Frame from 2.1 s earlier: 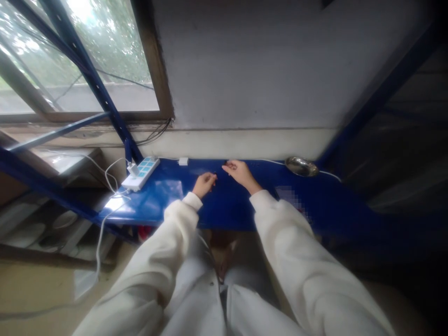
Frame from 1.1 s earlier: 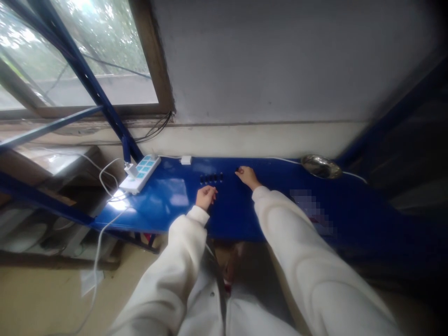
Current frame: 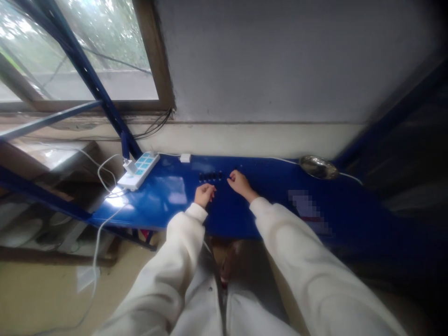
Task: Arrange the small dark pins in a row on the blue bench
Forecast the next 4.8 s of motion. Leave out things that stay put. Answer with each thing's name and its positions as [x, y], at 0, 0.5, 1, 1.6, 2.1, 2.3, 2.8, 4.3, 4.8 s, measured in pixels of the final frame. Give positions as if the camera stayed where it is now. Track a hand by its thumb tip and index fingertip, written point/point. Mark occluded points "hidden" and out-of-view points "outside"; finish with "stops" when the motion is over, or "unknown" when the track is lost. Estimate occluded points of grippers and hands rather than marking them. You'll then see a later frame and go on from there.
small dark pin: [220, 175] [220, 176] [223, 176] [225, 181] [225, 187] [225, 187] [225, 188] stops
right hand: [230, 179]/[231, 176] [220, 179]/[222, 178] [226, 179]/[225, 178] [233, 182]/[230, 180] [230, 187]/[229, 190] [232, 187]/[231, 193] [232, 188]/[230, 192] [224, 191]/[222, 189] [225, 190]/[222, 189]

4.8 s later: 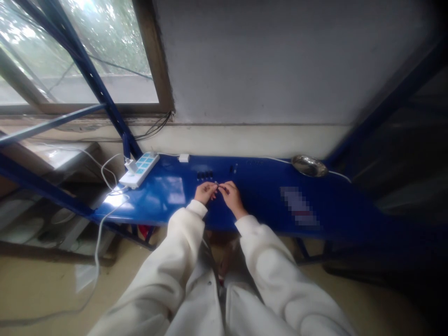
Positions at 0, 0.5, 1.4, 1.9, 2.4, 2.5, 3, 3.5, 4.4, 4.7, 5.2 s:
small dark pin: [217, 185] [218, 185] [230, 172] stops
right hand: [221, 188]/[218, 187] [220, 189]/[217, 188] [230, 174]/[231, 175] [231, 173]/[232, 176] [231, 173]/[232, 175] [232, 173]/[233, 174] [235, 175]/[235, 175] [234, 175]/[235, 175] [212, 179]/[213, 177] [211, 179]/[213, 178] [215, 180]/[215, 181]

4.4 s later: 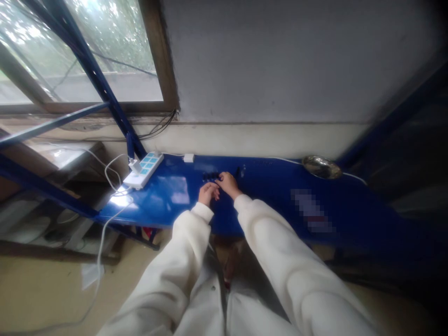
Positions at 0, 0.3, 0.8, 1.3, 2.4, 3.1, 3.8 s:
small dark pin: [218, 176] [217, 176] [218, 180] [224, 186] [223, 186] [222, 188] [229, 184]
left hand: [216, 186]/[217, 188] [214, 186]/[216, 187] [218, 183]/[214, 178] [222, 188]/[221, 184] [222, 187]/[220, 186] [222, 188]/[225, 185] [219, 186]/[221, 182]
right hand: [217, 180]/[219, 178] [217, 179]/[218, 179] [222, 182]/[221, 183] [229, 188]/[226, 186] [227, 188]/[226, 189] [224, 191]/[222, 191] [229, 185]/[230, 185]

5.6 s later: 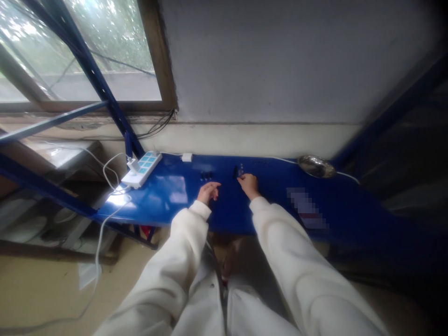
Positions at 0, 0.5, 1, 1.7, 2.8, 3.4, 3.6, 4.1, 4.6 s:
small dark pin: [211, 175] [211, 175] [211, 176] [210, 176] [220, 183] [223, 184] [224, 183] [221, 181] [218, 186]
left hand: [217, 185]/[220, 185] [217, 185]/[220, 185] [205, 182]/[209, 184] [204, 180]/[208, 183] [216, 183]/[214, 182] stops
right hand: [239, 178]/[240, 179] [240, 180]/[241, 180] [213, 180]/[213, 177] [211, 179]/[211, 179] [227, 183]/[224, 182] [229, 183]/[227, 187] [233, 182]/[230, 187] [229, 183]/[226, 184] [219, 191]/[217, 192]

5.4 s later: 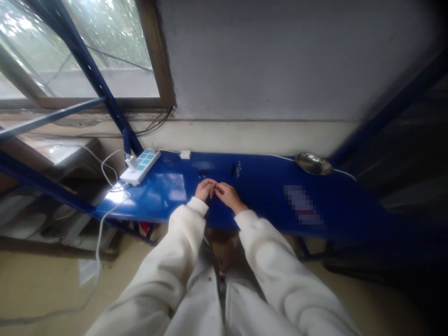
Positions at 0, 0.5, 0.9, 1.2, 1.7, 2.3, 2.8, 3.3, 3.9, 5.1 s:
small dark pin: [215, 185] [233, 176] stops
small dark pin: [204, 174] [204, 174] [204, 174] [204, 174] [204, 174] [203, 174] [207, 173] [218, 174] [217, 180] [217, 183]
left hand: [216, 183]/[216, 184] [214, 182]/[214, 184] [214, 182]/[215, 185] [214, 182]/[215, 185] [214, 183]/[215, 185] [206, 177]/[203, 170] [208, 180]/[203, 165] [214, 175]/[214, 173] [215, 181]/[213, 180] [216, 180]/[214, 186]
right hand: [216, 189]/[214, 190] [233, 178]/[233, 179] [231, 177]/[232, 180] [237, 180]/[236, 178] [237, 179]/[237, 179] [240, 181]/[238, 178] [236, 182]/[233, 180] [235, 183]/[232, 181] [225, 180]/[222, 182] [224, 182]/[223, 188]

